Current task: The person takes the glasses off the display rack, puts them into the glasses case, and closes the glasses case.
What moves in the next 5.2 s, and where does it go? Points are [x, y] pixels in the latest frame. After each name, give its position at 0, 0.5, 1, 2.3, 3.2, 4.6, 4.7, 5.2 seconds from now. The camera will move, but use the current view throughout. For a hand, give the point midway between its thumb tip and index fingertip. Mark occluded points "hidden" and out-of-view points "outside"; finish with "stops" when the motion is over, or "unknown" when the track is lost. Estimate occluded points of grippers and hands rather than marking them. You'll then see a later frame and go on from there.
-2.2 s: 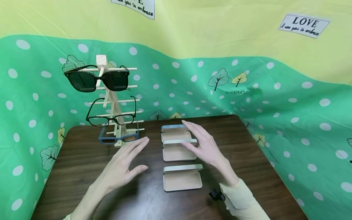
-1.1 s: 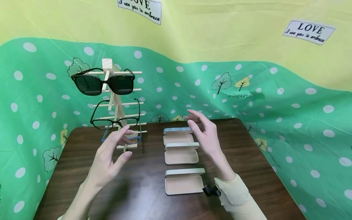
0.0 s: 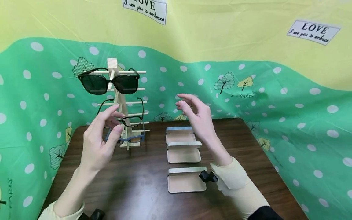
black sunglasses: [111, 82] [111, 82] [111, 82] [111, 82] [110, 83] [111, 77] [112, 77] [122, 77]
left hand: [124, 115] [110, 101] [104, 88] [66, 61] [83, 76] [84, 70] [84, 70] [90, 69]
right hand: [184, 99] [177, 91] [168, 83] [150, 75] [141, 78] [146, 73] [147, 73] [158, 71]

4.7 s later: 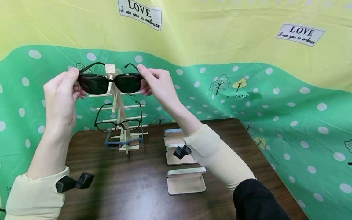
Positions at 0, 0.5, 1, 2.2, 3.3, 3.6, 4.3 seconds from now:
black sunglasses: [111, 82] [121, 81] [140, 86] [177, 108] [179, 126] [179, 131] [178, 139]
left hand: [84, 75] [90, 75] [111, 80] [155, 105] [162, 123] [162, 127] [163, 132]
right hand: [144, 77] [155, 75] [171, 77] [203, 96] [202, 116] [201, 121] [200, 130]

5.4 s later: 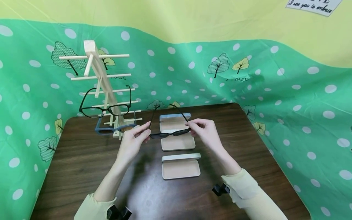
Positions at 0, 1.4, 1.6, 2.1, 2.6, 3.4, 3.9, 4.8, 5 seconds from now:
left hand: [155, 126] [159, 130] [159, 130] [160, 131] [162, 132] [163, 135] [163, 136] [161, 132] [161, 133]

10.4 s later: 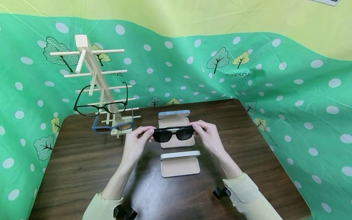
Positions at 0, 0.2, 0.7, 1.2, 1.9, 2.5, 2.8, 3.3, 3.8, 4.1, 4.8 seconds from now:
black sunglasses: [173, 133] [173, 135] [175, 139] [176, 147] [177, 152] [179, 158] [179, 161] [180, 164] stops
left hand: [158, 130] [159, 131] [161, 135] [162, 143] [164, 149] [165, 154] [166, 157] [167, 160] stops
right hand: [195, 125] [196, 125] [198, 131] [200, 139] [201, 146] [202, 151] [203, 154] [203, 158] stops

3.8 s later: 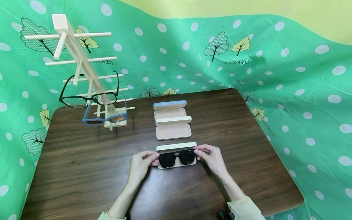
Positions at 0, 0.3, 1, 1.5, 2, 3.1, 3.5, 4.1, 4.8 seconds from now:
right hand: [201, 151] [200, 151] [199, 151] [199, 151] [198, 151] [198, 151] [198, 151] [199, 150] [204, 144]

